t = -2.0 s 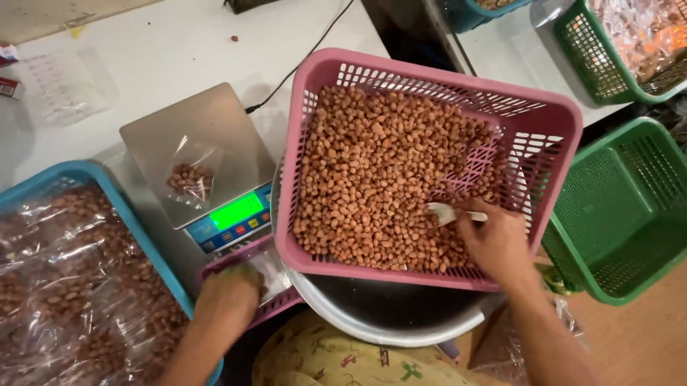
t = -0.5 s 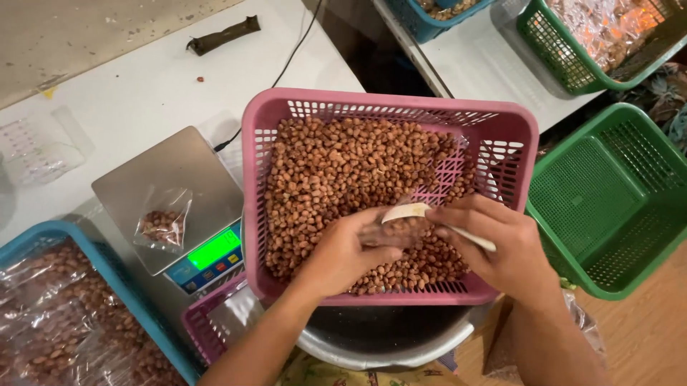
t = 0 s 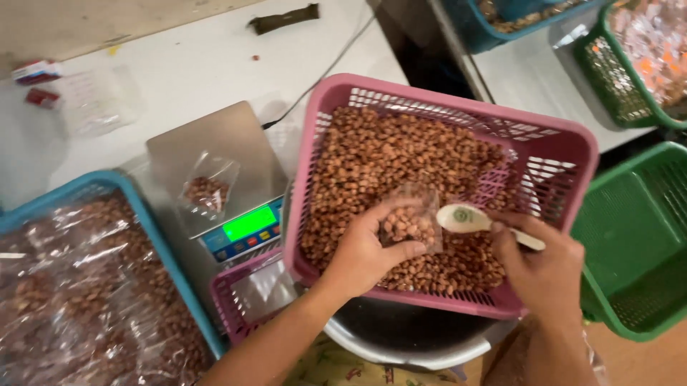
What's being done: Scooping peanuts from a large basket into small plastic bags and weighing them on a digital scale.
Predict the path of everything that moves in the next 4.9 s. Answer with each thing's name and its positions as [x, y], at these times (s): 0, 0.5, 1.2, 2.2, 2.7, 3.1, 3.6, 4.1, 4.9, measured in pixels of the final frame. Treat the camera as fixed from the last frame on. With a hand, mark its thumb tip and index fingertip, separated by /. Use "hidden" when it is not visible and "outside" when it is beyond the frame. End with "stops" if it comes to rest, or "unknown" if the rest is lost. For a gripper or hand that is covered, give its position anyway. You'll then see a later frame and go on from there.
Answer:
white plastic spoon: [483, 223] [452, 229] [503, 217] hidden hidden hidden [478, 227] [454, 228] [481, 235]
small clear peanut bag: [208, 188] [208, 188] [208, 188] [94, 204] outside hidden hidden hidden hidden
small clear peanut bag: [411, 222] [375, 233] [420, 248] [201, 200] stops
left hand: [425, 245]/[421, 207] [379, 258]/[389, 223] [421, 268]/[430, 235] [80, 185]/[77, 179] outside outside [261, 294]/[265, 299] [263, 316]/[252, 308] [392, 232]/[399, 232]
right hand: [500, 227]/[500, 218] [469, 230]/[461, 224] [522, 234]/[520, 226] unknown

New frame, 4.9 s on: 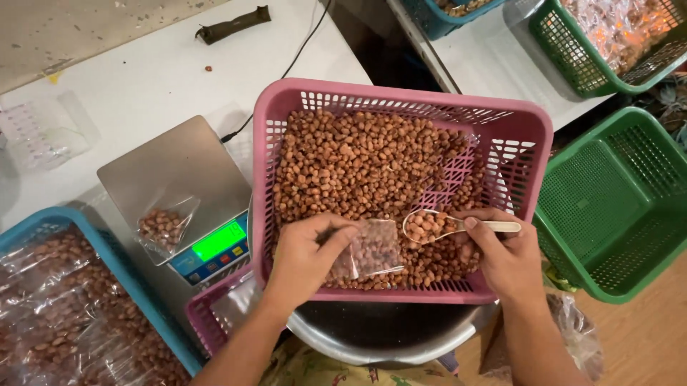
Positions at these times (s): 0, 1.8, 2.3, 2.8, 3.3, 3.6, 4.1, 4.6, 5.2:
white plastic spoon: [451, 225] [461, 211] [455, 203] [449, 196] [429, 222] [413, 225] [429, 223] [443, 224] [468, 209]
small clear peanut bag: [165, 225] [131, 193] outside hidden hidden hidden hidden hidden hidden
small clear peanut bag: [370, 249] [160, 217] stops
small clear peanut bag: hidden hidden hidden hidden hidden hidden [339, 261] [379, 242] [376, 229]
left hand: [358, 234]/[365, 234] [161, 189]/[143, 169] outside [117, 350]/[109, 338] [239, 319]/[240, 314] [237, 325]/[215, 340] [322, 245]/[332, 239] [385, 237]/[383, 221] [391, 250]/[383, 213]
right hand: [467, 221]/[460, 216] [478, 211]/[476, 204] unknown

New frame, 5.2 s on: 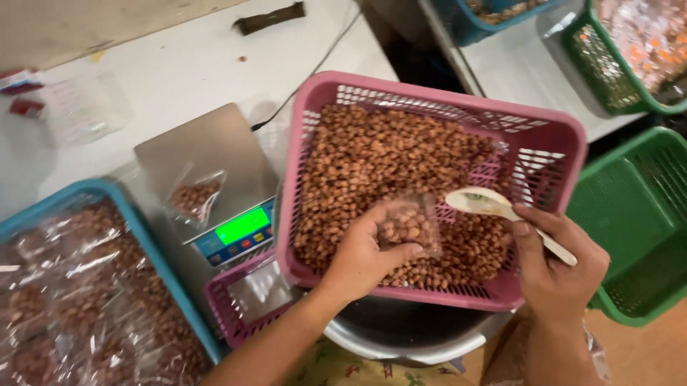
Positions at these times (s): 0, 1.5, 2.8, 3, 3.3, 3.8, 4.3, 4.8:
white plastic spoon: [502, 212] [466, 287] [456, 243] [453, 240] [452, 226] [425, 226] [436, 225] [435, 226]
small clear peanut bag: [196, 197] [406, 242] [298, 232] [199, 194] stops
small clear peanut bag: [409, 225] [202, 197] [202, 197] [196, 184] [187, 163] [248, 200] [362, 228] [354, 229]
left hand: [421, 247]/[416, 210] [422, 258]/[418, 208] [292, 222]/[301, 219] [195, 156]/[196, 177] [199, 164]/[184, 146] [283, 228]/[228, 170] [377, 252]/[368, 201] [365, 254]/[361, 208]
right hand: [522, 219]/[521, 212] [446, 274]/[427, 249] [466, 249]/[466, 220] [467, 241]/[466, 222] [466, 233]/[468, 219] [436, 229]/[428, 223] [440, 232]/[441, 232] [448, 229]/[441, 217]

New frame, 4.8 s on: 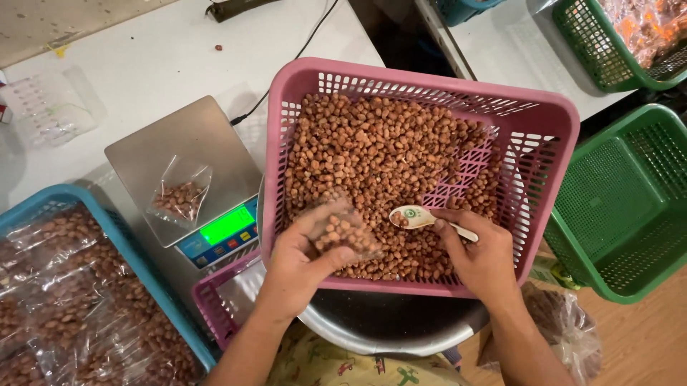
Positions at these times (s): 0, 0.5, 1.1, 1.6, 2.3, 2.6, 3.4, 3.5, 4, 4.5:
white plastic spoon: [428, 220] [436, 220] [476, 208] [490, 213] [467, 210] [458, 200] [453, 202] [462, 206] [425, 209] [442, 213]
small clear peanut bag: [180, 194] [180, 194] [180, 194] [180, 194] [78, 189] outside hidden hidden hidden hidden
small clear peanut bag: [343, 228] [361, 247] [386, 240] [339, 246] [180, 200] stops
left hand: [356, 255]/[349, 206] [367, 269]/[369, 219] [385, 264]/[382, 202] [337, 238]/[349, 249] [70, 189]/[65, 183] outside [231, 284]/[232, 286] [255, 280]/[250, 294] [252, 306]/[219, 323] [347, 239]/[356, 230]
right hand: [442, 222]/[434, 211] [447, 220]/[442, 213] [504, 224]/[492, 218] [509, 218]/[507, 209] [476, 212]/[480, 202] [464, 200]/[470, 190] [470, 202]/[467, 194] [476, 209]/[474, 199] [429, 206]/[418, 209] [455, 208]/[442, 207]

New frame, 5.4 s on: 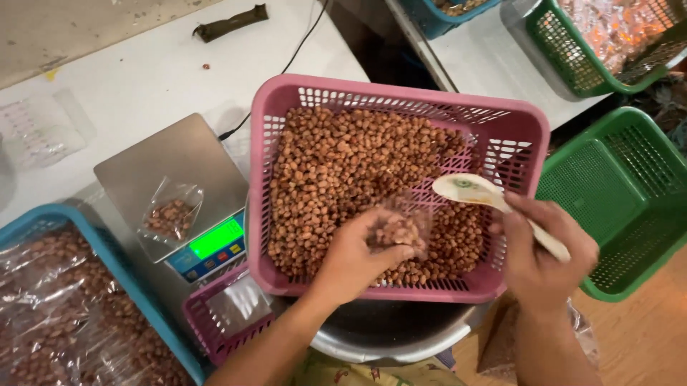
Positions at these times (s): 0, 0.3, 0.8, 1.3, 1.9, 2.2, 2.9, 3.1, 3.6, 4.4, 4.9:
white plastic spoon: [494, 202] [401, 223] [428, 218] [438, 215] [421, 225] [431, 222] [458, 214] [449, 218] [407, 230] [400, 231] [413, 226]
small clear peanut bag: [171, 213] [171, 213] [171, 213] [171, 213] [171, 213] [171, 213] [171, 213] [161, 206] [130, 180] [307, 253] [364, 256]
small clear peanut bag: [399, 229] [326, 226] [348, 242] [367, 248] [349, 244] [355, 250] [325, 263] [179, 209] [166, 212] stops
left hand: [412, 251]/[406, 230] [342, 252]/[328, 204] [359, 265]/[351, 210] [377, 265]/[376, 219] [359, 265]/[354, 219] [365, 271]/[361, 219] [321, 257]/[336, 264] [173, 178]/[181, 212] [147, 193]/[105, 168] [321, 276]/[295, 208] [370, 274]/[360, 211]
right hand: [512, 209]/[509, 199] [412, 222]/[407, 221] [438, 217]/[432, 214] [448, 215]/[444, 208] [429, 223]/[429, 219] [445, 220]/[436, 217] [479, 222]/[475, 214] [464, 222]/[463, 213] [418, 235]/[414, 222] [413, 231]/[403, 229] [431, 238]/[420, 233]

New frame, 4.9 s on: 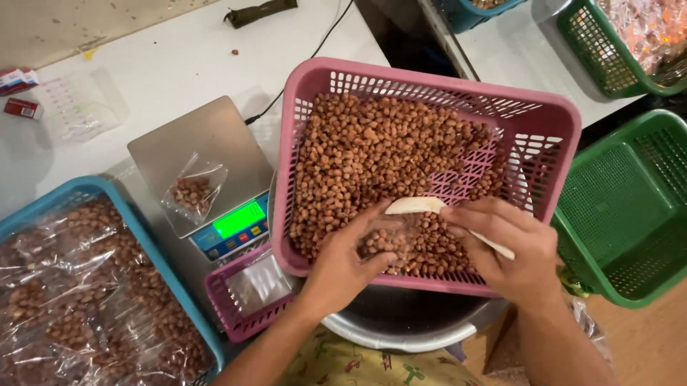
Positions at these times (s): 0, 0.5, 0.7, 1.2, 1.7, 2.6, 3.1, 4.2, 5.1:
white plastic spoon: [440, 212] [480, 210] [465, 213] [407, 220] [428, 217] [443, 206] [433, 220] [472, 208] [407, 222]
small clear peanut bag: [389, 240] [241, 202] [199, 191] [199, 191] [199, 191] [199, 191] [199, 191] [199, 191] [179, 168]
small clear peanut bag: [194, 190] [194, 190] [200, 162] [158, 168] [331, 227] [368, 237] [362, 238] [376, 247] [207, 191]
left hand: [394, 258]/[387, 197] [246, 202]/[243, 202] [206, 152]/[210, 169] [177, 189]/[108, 155] [342, 257]/[317, 188] [377, 252]/[373, 199] [371, 255]/[367, 201] [380, 255]/[380, 217] [211, 182]/[160, 151]
right hand: [458, 225]/[447, 220] [495, 214]/[495, 205] [477, 211]/[476, 203] [419, 222]/[413, 214] [439, 217]/[435, 210] [447, 208]/[442, 203] [439, 217]/[431, 214] [489, 213]/[488, 206] [415, 222]/[407, 219]

